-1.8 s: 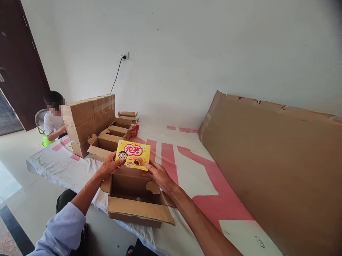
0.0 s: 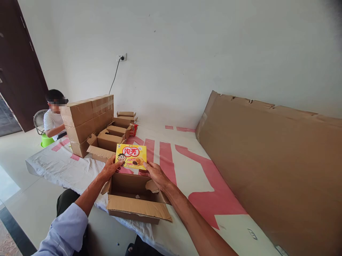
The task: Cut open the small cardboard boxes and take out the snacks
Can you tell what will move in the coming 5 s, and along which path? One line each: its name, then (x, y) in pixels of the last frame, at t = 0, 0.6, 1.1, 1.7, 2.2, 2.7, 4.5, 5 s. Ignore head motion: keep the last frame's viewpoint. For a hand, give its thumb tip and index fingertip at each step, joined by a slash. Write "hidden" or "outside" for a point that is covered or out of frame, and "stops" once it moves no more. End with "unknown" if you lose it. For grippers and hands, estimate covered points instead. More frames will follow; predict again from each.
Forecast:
yellow snack box: (131, 157) (132, 158) (163, 151) (164, 164) (162, 168) hidden (154, 168) (141, 161)
open small cardboard box: (103, 147) (103, 147) (103, 147) (103, 147) (112, 143) hidden (90, 154) (84, 160)
left hand: (126, 161)/(123, 160) (126, 162)/(125, 159) (108, 162)/(113, 151) (109, 159)/(101, 158) (106, 152)/(103, 156) unknown
right hand: (140, 162)/(138, 161) (140, 165)/(141, 162) (165, 162)/(168, 161) (163, 174)/(167, 174) (160, 177)/(167, 176) unknown

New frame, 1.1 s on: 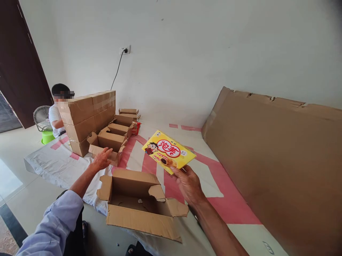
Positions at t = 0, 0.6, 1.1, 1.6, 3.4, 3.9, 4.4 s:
yellow snack box: (168, 152) (168, 166) (165, 169) hidden (158, 170) (144, 163) (144, 163)
open small cardboard box: (106, 146) (106, 146) (111, 145) hidden (87, 157) (82, 162) (97, 153)
left hand: (108, 162)/(113, 151) (109, 159)/(101, 158) (106, 151)/(103, 155) unknown
right hand: (171, 165)/(174, 163) (167, 176)/(171, 176) (163, 179)/(170, 178) unknown

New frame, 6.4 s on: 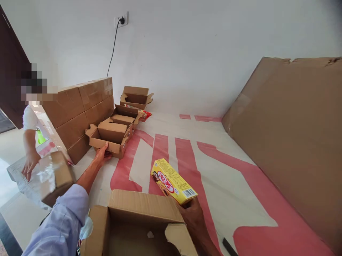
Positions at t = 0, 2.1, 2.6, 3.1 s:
open small cardboard box: (143, 228) (143, 211) (102, 164) (97, 159)
left hand: (108, 141)/(108, 147) (109, 223)/(108, 232) (88, 172)/(83, 172) (85, 166)/(85, 163)

